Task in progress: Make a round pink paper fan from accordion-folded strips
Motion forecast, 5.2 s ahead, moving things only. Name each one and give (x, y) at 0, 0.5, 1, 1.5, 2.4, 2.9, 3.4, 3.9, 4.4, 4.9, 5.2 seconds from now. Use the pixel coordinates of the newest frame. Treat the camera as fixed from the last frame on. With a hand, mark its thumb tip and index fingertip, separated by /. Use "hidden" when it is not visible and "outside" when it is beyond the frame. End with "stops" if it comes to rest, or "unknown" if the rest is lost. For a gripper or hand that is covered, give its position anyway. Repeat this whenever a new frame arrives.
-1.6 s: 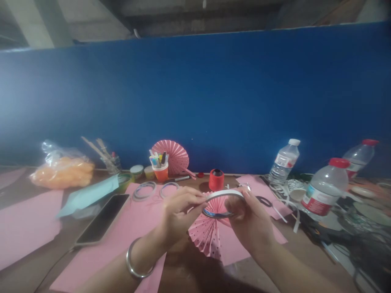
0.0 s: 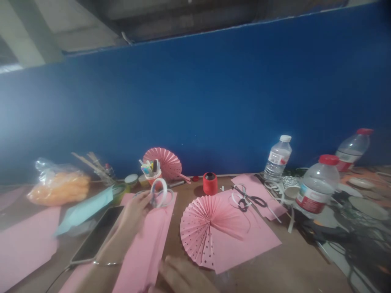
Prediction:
thin white tape roll: (159, 194) (157, 207) (156, 220) stops
unfinished pleated pink dotted fan: (206, 226) (206, 226) (206, 226) (203, 225) (203, 215) (197, 224) (175, 229) stops
pink paper strip: (257, 195) (257, 195) (257, 195) (257, 195) (241, 198) (232, 190) (188, 204) (206, 212) (202, 204) (203, 208) (209, 211)
right hand: outside/(157, 282) outside outside (203, 268)/(193, 259) (247, 194)/(243, 193) (257, 181)/(250, 177) (215, 228)/(219, 236) (217, 197)/(219, 204) (221, 192)/(215, 193) (210, 207)/(215, 200) (201, 220)/(209, 186)

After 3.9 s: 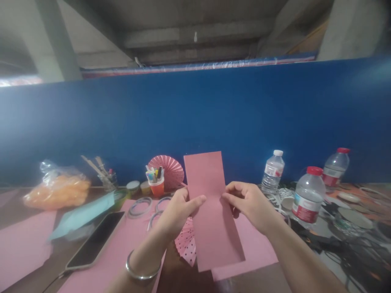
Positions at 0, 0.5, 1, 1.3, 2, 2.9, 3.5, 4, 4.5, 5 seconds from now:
pink paper strip: (211, 210) (208, 203) (209, 206) (215, 208) (219, 218) (222, 214) (224, 216) (225, 218) (224, 220) (229, 217)
left hand: (205, 197)/(207, 197) (201, 194)/(204, 188) (207, 201)/(211, 187) (225, 230)/(224, 201) (215, 235)/(229, 210) (224, 219)/(231, 221) (226, 220)/(234, 229) (227, 222)/(235, 232) (227, 222)/(236, 235) (225, 230)/(232, 234)
right hand: (223, 194)/(224, 201) (227, 188)/(220, 191) (218, 201)/(221, 196) (210, 210)/(215, 184) (218, 196)/(220, 199) (231, 181)/(229, 185) (234, 181)/(232, 180) (235, 181)/(232, 180) (235, 181)/(233, 181) (245, 176)/(245, 176)

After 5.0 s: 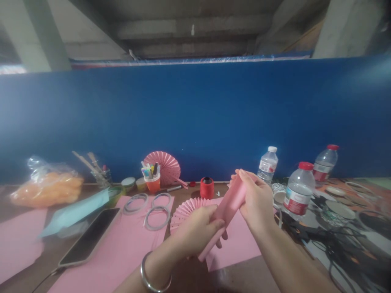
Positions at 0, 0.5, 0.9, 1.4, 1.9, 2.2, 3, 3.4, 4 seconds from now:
pink paper strip: (224, 212) (224, 205) (212, 198) (214, 194) (216, 210) (212, 212) (207, 211) (205, 209) (207, 216)
left hand: (220, 223)/(227, 227) (216, 223)/(219, 226) (206, 212)/(214, 207) (209, 213)/(213, 215) (216, 222)/(218, 227) (219, 222)/(225, 226) (216, 218)/(220, 227) (214, 216)/(218, 223) (216, 214)/(219, 215)
right hand: (240, 171)/(239, 171) (240, 169)/(239, 171) (224, 177)/(224, 179) (212, 200)/(213, 197) (216, 191)/(220, 195) (213, 194)/(220, 199) (224, 182)/(229, 188) (236, 174)/(231, 179) (215, 185)/(215, 190)

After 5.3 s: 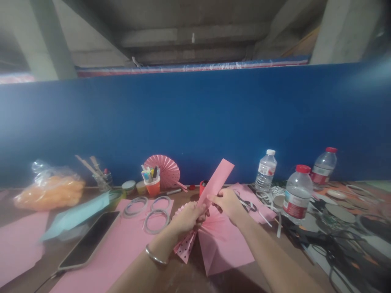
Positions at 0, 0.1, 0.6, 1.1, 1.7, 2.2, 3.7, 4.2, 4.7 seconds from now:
unfinished pleated pink dotted fan: (190, 238) (190, 238) (190, 238) (190, 238) (190, 238) (190, 238) (194, 211) (188, 215) (188, 215)
pink paper strip: (210, 194) (210, 196) (204, 188) (202, 190) (200, 201) (215, 248) (219, 267) (216, 252) (212, 248)
left hand: (207, 204)/(207, 215) (208, 205)/(204, 217) (202, 204)/(198, 212) (205, 201)/(209, 210) (198, 194)/(197, 197) (166, 188)/(163, 181) (195, 217)/(197, 219) (210, 264)/(212, 245) (210, 250)/(205, 249)
right hand: (210, 194)/(216, 204) (214, 190)/(220, 200) (214, 190)/(210, 185) (207, 193)/(206, 193) (204, 205)/(209, 211) (230, 233)/(225, 240) (234, 254)/(231, 251) (219, 246)/(218, 243) (220, 249)/(219, 249)

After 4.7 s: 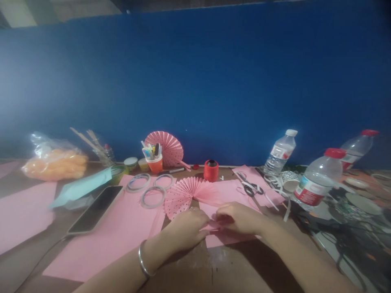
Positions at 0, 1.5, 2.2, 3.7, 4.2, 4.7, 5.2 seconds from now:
pink paper strip: (213, 227) (221, 244) (210, 238) (216, 221) (213, 232) (218, 219) (217, 216)
left hand: (211, 229)/(206, 227) (208, 288)/(218, 244) (190, 272)/(195, 242) (195, 256)/(193, 240) (204, 237)/(205, 238) (202, 226)/(206, 228) (203, 225)/(207, 228)
right hand: (221, 229)/(220, 228) (233, 248)/(227, 215) (229, 252)/(224, 214) (234, 230)/(238, 203) (222, 232)/(220, 233) (229, 225)/(224, 224) (231, 216)/(226, 216)

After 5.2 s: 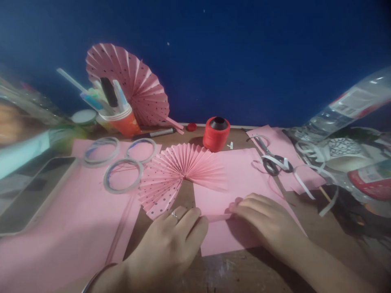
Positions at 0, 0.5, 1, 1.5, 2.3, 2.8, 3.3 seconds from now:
pink paper strip: (217, 213) (213, 214) (215, 215) (217, 213) (222, 213) (222, 221) (221, 222)
left hand: (195, 231)/(200, 229) (196, 230)/(206, 229) (194, 232)/(204, 227) (195, 233)/(203, 225) (198, 231)/(211, 220) (201, 235)/(212, 227) (198, 234)/(207, 227)
right hand: (241, 218)/(231, 212) (244, 228)/(225, 219) (238, 219)/(230, 214) (239, 208)/(237, 208) (241, 207)/(243, 212) (242, 211)/(254, 225) (243, 210)/(255, 224)

